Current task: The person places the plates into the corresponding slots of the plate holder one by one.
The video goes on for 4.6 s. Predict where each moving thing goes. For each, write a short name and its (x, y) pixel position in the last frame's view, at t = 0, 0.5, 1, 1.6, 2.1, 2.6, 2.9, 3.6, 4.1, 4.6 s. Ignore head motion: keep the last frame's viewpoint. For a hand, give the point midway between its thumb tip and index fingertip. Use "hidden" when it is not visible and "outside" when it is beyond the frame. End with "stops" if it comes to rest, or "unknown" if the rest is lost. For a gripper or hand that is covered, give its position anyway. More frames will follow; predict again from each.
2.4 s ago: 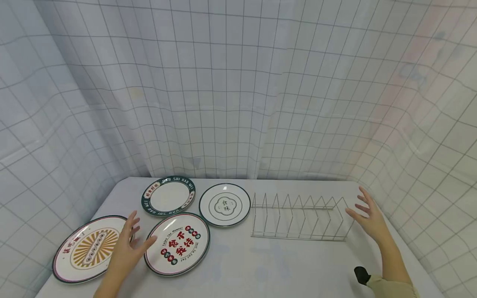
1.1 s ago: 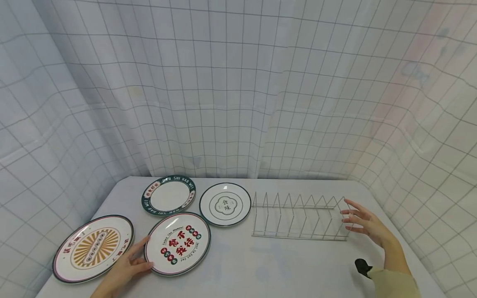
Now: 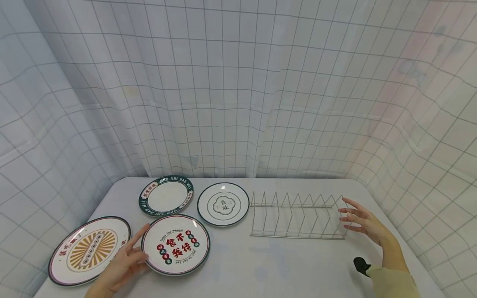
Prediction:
white plate with red characters and red-green circles: (176, 245) (193, 214) (236, 181) (289, 180) (316, 187) (328, 195) (331, 198) (334, 203) stops
left hand: (142, 237) (162, 205) (210, 175) (271, 174) (300, 179) (319, 185) (325, 187) (333, 195) (334, 201) (328, 199)

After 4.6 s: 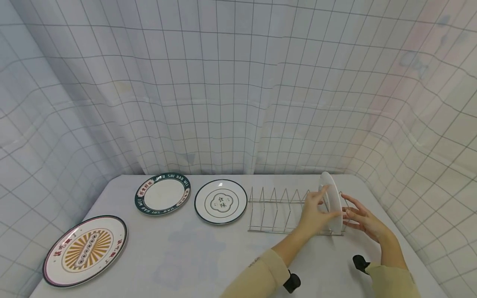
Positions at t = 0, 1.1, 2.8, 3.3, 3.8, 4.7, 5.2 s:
white plate with orange sunburst: (86, 250) (86, 250) hidden hidden (98, 240) (175, 184) (240, 172)
left hand: (327, 197) (153, 204) unknown

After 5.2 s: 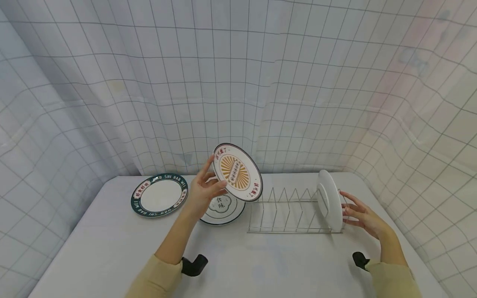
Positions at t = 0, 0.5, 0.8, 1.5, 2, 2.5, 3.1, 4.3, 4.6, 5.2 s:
white plate with orange sunburst: (238, 172) (282, 177) (298, 180) (318, 193) (319, 200) stops
left hand: (212, 169) (263, 167) (280, 169) (311, 178) (319, 191) (317, 194) (239, 188) (126, 205) (132, 206) (131, 209)

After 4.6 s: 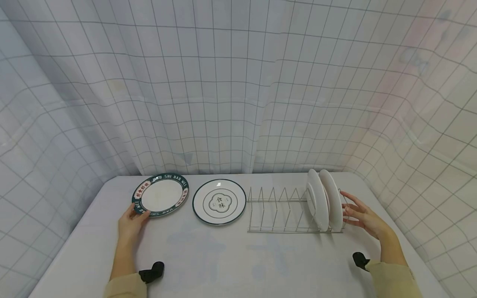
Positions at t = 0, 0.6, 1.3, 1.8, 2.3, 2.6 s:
white plate with wide green lettered rim: (160, 195) (160, 195) (159, 200) (154, 190) (197, 171) (229, 170)
left hand: (133, 206) (131, 209) (128, 207) (125, 193) (168, 171) (202, 167)

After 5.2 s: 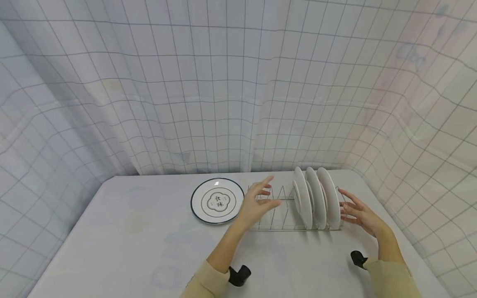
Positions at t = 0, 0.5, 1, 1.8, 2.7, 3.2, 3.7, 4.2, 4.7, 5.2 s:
white plate with thin dark rim and flower outline: (218, 200) (218, 200) (218, 200) (218, 201) (219, 204) (214, 196) (232, 165) (279, 181) (288, 186) (290, 197)
left hand: (268, 188) (201, 189) (179, 199) (188, 206) (190, 203) (190, 193) (213, 167) (263, 176) (280, 182) (289, 196)

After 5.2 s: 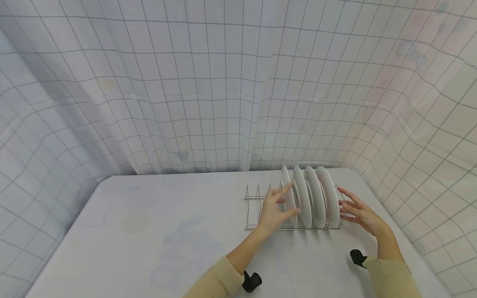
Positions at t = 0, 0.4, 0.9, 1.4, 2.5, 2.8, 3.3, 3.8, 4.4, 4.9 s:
white plate with red characters and red-green circles: (331, 197) (331, 197) (331, 197) (323, 199) (297, 204) (297, 204) (296, 204) (289, 206) (264, 205) hidden
white plate with orange sunburst: (317, 197) (317, 197) (317, 197) (309, 197) (284, 196) (284, 196) (284, 197) (277, 195) (261, 179) hidden
white plate with wide green lettered rim: (303, 196) (303, 196) (303, 196) (295, 195) (271, 189) (271, 189) (272, 189) (265, 185) (257, 169) hidden
white plate with thin dark rim and flower outline: (289, 196) (289, 197) (289, 197) (282, 193) (261, 182) (261, 182) (261, 182) (257, 177) (254, 160) hidden
metal wire plate rack: (293, 212) (293, 212) (293, 212) (288, 208) (272, 206) (272, 206) (272, 207) (268, 207) (259, 208) hidden
left hand: (289, 196) (287, 197) (272, 217) (262, 210) (244, 197) (275, 221) (297, 234) (280, 229) (247, 220) unknown
right hand: (333, 196) (333, 196) (333, 196) (329, 201) (309, 205) (309, 202) (306, 204) (299, 209) (272, 217) unknown

